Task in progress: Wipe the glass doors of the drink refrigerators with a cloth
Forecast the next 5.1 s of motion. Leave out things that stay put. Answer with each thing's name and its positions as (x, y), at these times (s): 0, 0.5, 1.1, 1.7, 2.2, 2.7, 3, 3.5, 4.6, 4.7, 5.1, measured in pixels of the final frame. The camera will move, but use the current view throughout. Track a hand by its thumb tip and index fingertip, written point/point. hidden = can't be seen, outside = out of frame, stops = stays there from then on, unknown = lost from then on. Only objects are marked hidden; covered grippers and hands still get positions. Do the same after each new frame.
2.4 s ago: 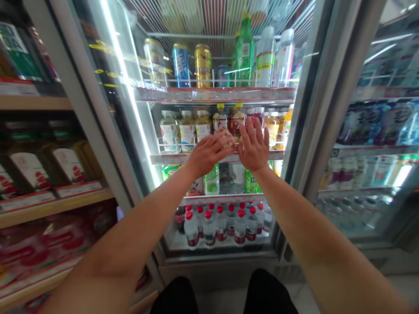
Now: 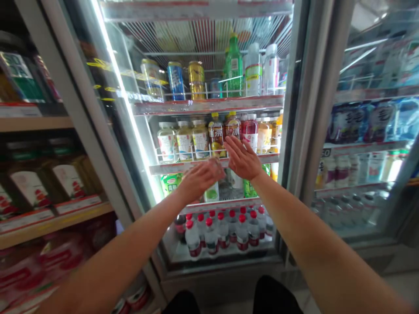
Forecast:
beige patterned cloth: hidden hidden (213, 172) (188, 144) (228, 156) (218, 160) (212, 158) (214, 170) (223, 156) (230, 153) (231, 143)
right hand: (231, 159)/(222, 143) (231, 158)/(223, 143) (231, 159)/(224, 143) (231, 158)/(223, 143) (225, 167)/(227, 145) (228, 165)/(221, 149) (211, 168)/(210, 149) (218, 167)/(207, 159) (228, 170)/(215, 161) (230, 168)/(219, 157) (233, 157)/(222, 144)

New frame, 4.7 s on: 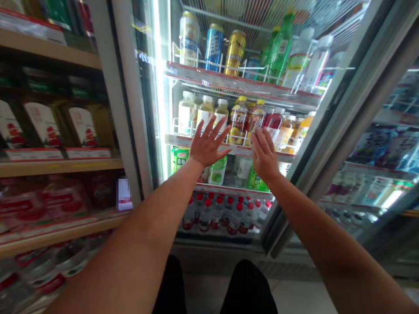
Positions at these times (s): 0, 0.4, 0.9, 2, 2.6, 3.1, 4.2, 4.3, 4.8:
beige patterned cloth: (257, 140) (262, 129) (252, 127) (238, 93) (203, 97) (184, 115) (234, 115) (248, 102) (261, 111)
left hand: (231, 150)/(232, 126) (231, 149)/(231, 127) (231, 149)/(232, 127) (229, 150)/(233, 132) (228, 150)/(231, 134) (228, 150)/(229, 135) (229, 150)/(233, 131) stops
right hand: (251, 155)/(246, 140) (258, 144)/(254, 128) (252, 141)/(246, 124) (238, 111)/(225, 93) (207, 108)/(192, 100) (183, 121)/(178, 110) (239, 123)/(227, 115) (249, 115)/(237, 105) (260, 126)/(248, 113)

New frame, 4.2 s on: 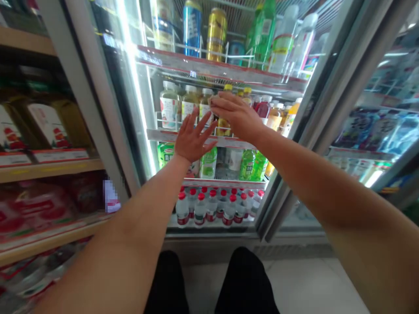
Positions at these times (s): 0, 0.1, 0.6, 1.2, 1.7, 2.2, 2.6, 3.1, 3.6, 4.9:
beige patterned cloth: (217, 105) (230, 89) (244, 99) (225, 142) (229, 136) (231, 126) (234, 117) (237, 107) (216, 112) (184, 69)
left hand: (215, 142)/(218, 122) (216, 142)/(218, 122) (218, 143)/(215, 123) (216, 141)/(216, 122) (216, 141)/(215, 118) (213, 136)/(212, 114) (213, 136)/(211, 114) (212, 136)/(212, 115) (212, 136)/(211, 116) (210, 135)/(213, 121)
right hand: (222, 113)/(209, 105) (232, 104)/(219, 94) (244, 115)/(231, 101) (231, 149)/(216, 146) (235, 146)/(221, 142) (230, 142)/(218, 135) (233, 133)/(223, 123) (239, 120)/(227, 107) (223, 116)/(208, 103) (188, 83)/(174, 69)

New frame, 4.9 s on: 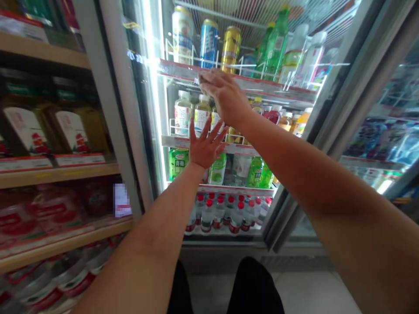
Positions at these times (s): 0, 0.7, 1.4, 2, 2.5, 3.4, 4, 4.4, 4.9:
beige patterned cloth: (206, 82) (206, 107) (251, 100) (239, 142) (234, 141) (250, 81) (203, 104) (175, 127) (209, 106)
right hand: (209, 95)/(197, 82) (211, 116)/(200, 110) (250, 114)/(237, 101) (243, 150)/(228, 147) (237, 152)/(225, 150) (245, 95)/(229, 86) (208, 106)/(194, 103) (194, 113)/(179, 96) (215, 112)/(203, 107)

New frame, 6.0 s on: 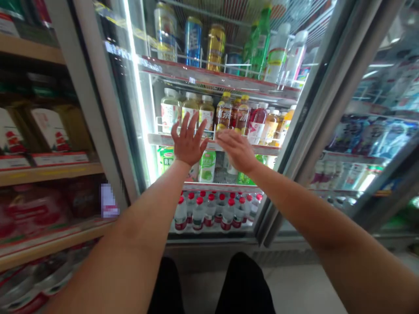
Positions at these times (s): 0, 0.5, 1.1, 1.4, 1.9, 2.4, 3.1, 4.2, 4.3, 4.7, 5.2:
beige patterned cloth: (223, 137) (217, 154) (236, 114) (217, 132) (223, 105) (214, 86) (195, 108) (239, 117) (218, 145) (220, 159) (218, 165)
left hand: (208, 139)/(207, 121) (209, 139)/(207, 123) (212, 144)/(211, 125) (216, 150)/(211, 126) (215, 150)/(215, 131) (214, 148)/(218, 135) (214, 148)/(216, 135) (215, 148)/(212, 126) (215, 148)/(211, 125) (211, 144)/(210, 124) (209, 142)/(209, 125)
right hand: (226, 145)/(212, 141) (223, 157)/(209, 157) (234, 128)/(219, 120) (222, 140)/(208, 136) (222, 121)/(209, 118) (215, 97)/(201, 90) (205, 116)/(189, 112) (240, 127)/(227, 120) (226, 149)/(211, 146) (225, 168)/(213, 165) (221, 172)/(209, 170)

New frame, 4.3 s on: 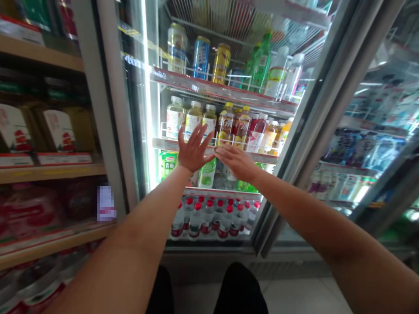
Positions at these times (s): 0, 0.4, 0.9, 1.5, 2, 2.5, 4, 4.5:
beige patterned cloth: (221, 152) (222, 165) (220, 171) (214, 163) (215, 154) (224, 147) (207, 114) (202, 129)
left hand: (218, 154)/(215, 132) (214, 150)/(215, 132) (212, 148)/(213, 132) (210, 148)/(214, 133) (216, 154)/(217, 137) (217, 161)/(230, 150) (210, 137)/(215, 124) (204, 150)/(212, 136)
right hand: (229, 156)/(215, 152) (227, 174)/(215, 170) (223, 178)/(211, 175) (214, 170)/(203, 164) (215, 160)/(209, 144) (229, 151)/(226, 137) (231, 148)/(234, 131) (232, 148)/(234, 131)

